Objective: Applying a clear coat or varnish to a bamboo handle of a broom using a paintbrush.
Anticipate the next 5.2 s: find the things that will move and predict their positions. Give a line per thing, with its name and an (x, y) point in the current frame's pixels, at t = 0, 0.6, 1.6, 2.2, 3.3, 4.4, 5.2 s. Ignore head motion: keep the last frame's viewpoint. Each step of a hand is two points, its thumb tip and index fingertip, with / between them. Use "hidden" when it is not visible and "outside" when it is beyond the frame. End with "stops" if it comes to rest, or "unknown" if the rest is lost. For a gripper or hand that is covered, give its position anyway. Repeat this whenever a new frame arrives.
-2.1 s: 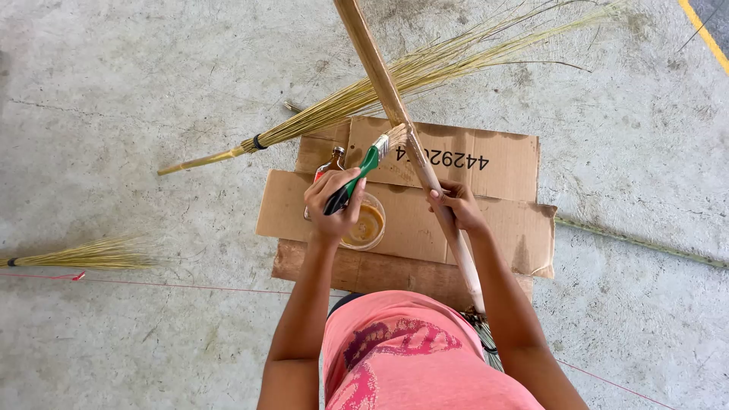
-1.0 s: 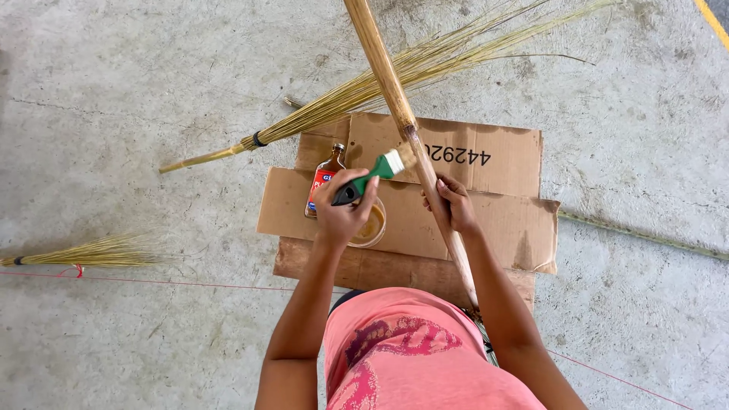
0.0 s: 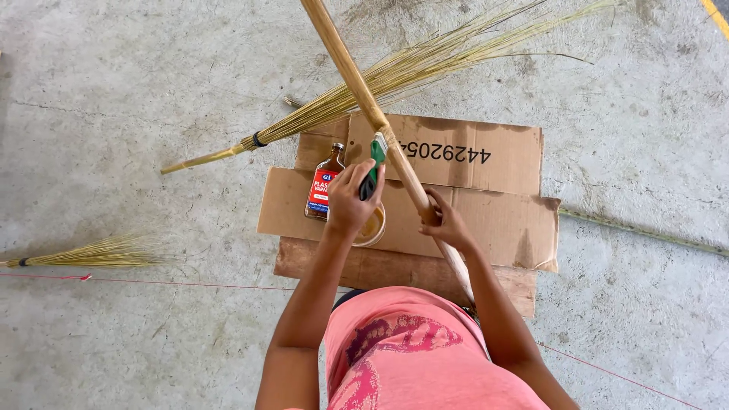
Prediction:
green-handled paintbrush: (377, 157) (381, 164) (385, 156) (360, 151) (383, 174) (365, 170) (337, 164)
left hand: (381, 167)/(372, 164) (380, 174)/(371, 169) (388, 166)/(379, 162) (362, 161)/(355, 157) (388, 187)/(376, 180) (361, 175)/(352, 174) (330, 169)/(326, 168)
right hand: (419, 229)/(426, 190) (430, 202)/(422, 198) (420, 208)/(423, 195) (426, 201)/(416, 197) (418, 198)/(422, 189) (423, 194)/(421, 187) (432, 185)/(421, 178)

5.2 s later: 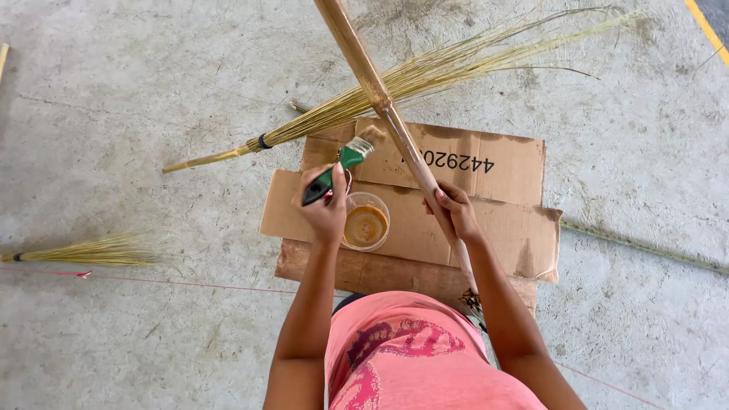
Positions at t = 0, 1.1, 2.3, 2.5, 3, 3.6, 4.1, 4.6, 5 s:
green-handled paintbrush: (344, 164) (357, 157) (354, 195) (360, 216) (364, 215) (337, 189) (387, 175) (389, 166) (396, 160)
left hand: (338, 169)/(334, 168) (358, 161)/(346, 160) (356, 192)/(352, 193) (369, 219)/(365, 214) (361, 223)/(365, 213) (317, 194)/(318, 188) (388, 183)/(383, 174) (393, 179)/(387, 172) (402, 174)/(393, 168)
right hand: (436, 189)/(425, 182) (427, 193)/(423, 188) (425, 193)/(421, 187) (427, 191)/(424, 183) (425, 207)/(427, 183) (426, 206)/(430, 186) (430, 207)/(434, 193) (429, 209)/(444, 196) (428, 209)/(444, 198)

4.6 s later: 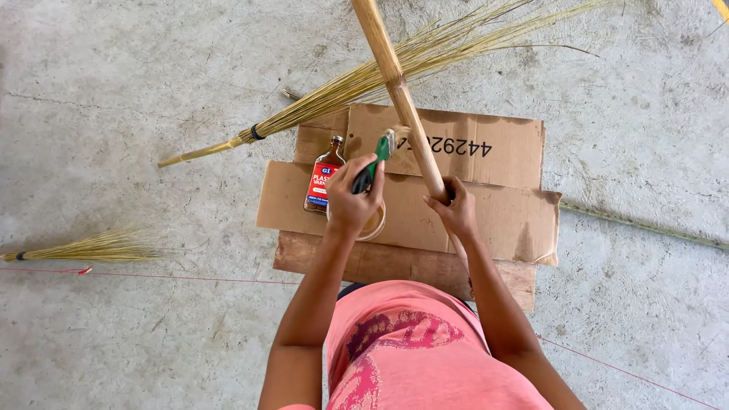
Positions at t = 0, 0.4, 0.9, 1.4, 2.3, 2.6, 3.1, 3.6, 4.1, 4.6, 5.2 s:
green-handled paintbrush: (379, 156) (387, 150) (406, 151) (403, 167) (364, 172) (370, 161) (363, 164) (366, 174) (373, 169) (383, 166) (382, 164)
left hand: (385, 168)/(378, 162) (394, 163)/(385, 157) (413, 160)/(403, 157) (406, 170)/(397, 165) (353, 180)/(347, 175) (368, 171)/(361, 166) (365, 170)/(357, 166) (356, 180)/(349, 175) (365, 177)/(359, 172) (375, 173)/(370, 167) (375, 174)/(368, 169)
right hand: (425, 197)/(439, 183) (423, 197)/(440, 185) (419, 200)/(438, 188) (423, 198)/(436, 184) (442, 177)/(429, 172) (445, 174)/(429, 175) (431, 186)/(429, 180) (438, 181)/(423, 183) (433, 182)/(427, 168) (438, 172)/(427, 171) (440, 170)/(425, 179)

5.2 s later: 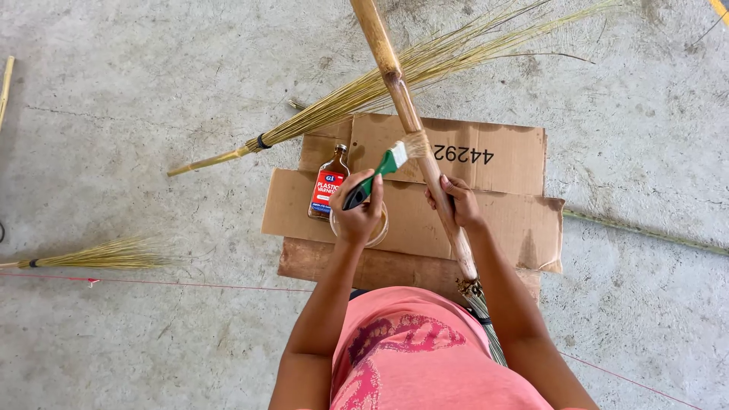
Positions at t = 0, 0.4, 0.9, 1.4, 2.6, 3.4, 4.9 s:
green-handled paintbrush: (385, 167) (387, 179) (384, 183) (385, 183) (356, 164) (409, 165) (362, 208)
left hand: (378, 177)/(371, 173) (383, 189)/(376, 184) (380, 192)/(373, 188) (379, 192)/(372, 189) (360, 176)/(355, 168) (439, 188)/(411, 169) (368, 208)/(363, 204)
right hand: (444, 174)/(429, 182) (446, 174)/(426, 182) (445, 174)/(425, 182) (445, 178)/(431, 175) (444, 179)/(428, 187) (435, 163)/(429, 150) (449, 233)/(457, 230)

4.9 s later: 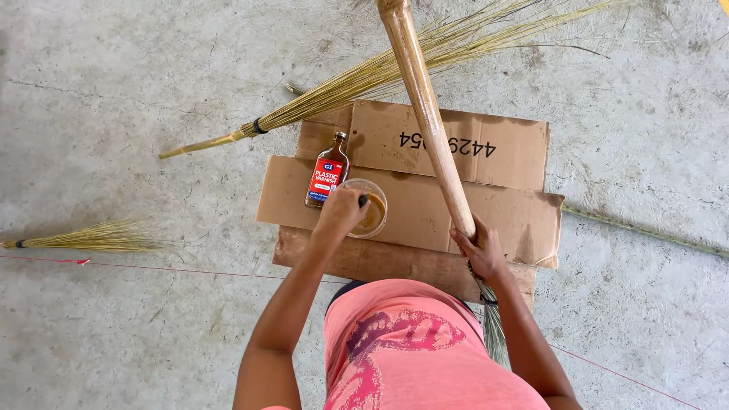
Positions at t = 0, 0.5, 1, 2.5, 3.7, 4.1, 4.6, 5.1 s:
green-handled paintbrush: (362, 202) (357, 187) (313, 170) (395, 167) (381, 160) (374, 161) (416, 167) (398, 168)
left hand: (368, 201)/(363, 197) (359, 198)/(358, 187) (270, 168)/(288, 168) (394, 185)/(388, 167) (377, 182)/(370, 168) (373, 180)/(364, 165) (419, 188)/(414, 170) (396, 189)/(389, 171)
right hand: (451, 229)/(458, 225) (454, 226)/(461, 223) (451, 232)/(457, 230) (465, 214)/(457, 213) (465, 206)/(454, 198) (462, 204)/(456, 203) (453, 201)/(456, 197) (465, 194)/(453, 196)

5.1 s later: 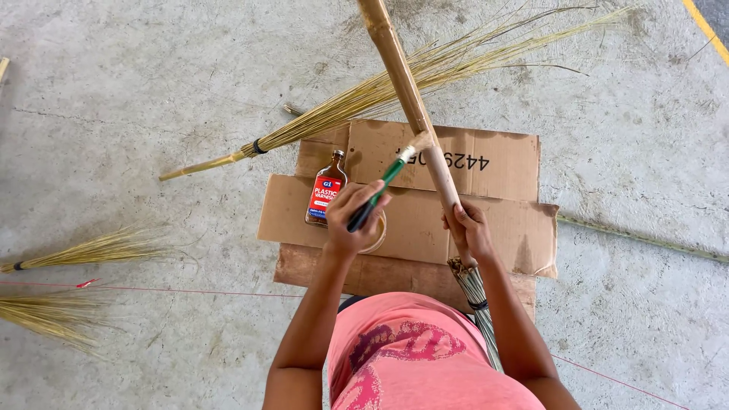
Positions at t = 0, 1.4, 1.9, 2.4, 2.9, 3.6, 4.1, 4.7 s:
green-handled paintbrush: (390, 177) (395, 190) (389, 189) (384, 191) (388, 185) (377, 183) (383, 194) (392, 204)
left hand: (388, 197)/(381, 180) (389, 207)/(390, 195) (377, 209)/(377, 197) (374, 208)/(375, 197) (381, 202)/(379, 191) (374, 201)/(372, 189) (376, 214)/(375, 201) (383, 220)/(383, 212)

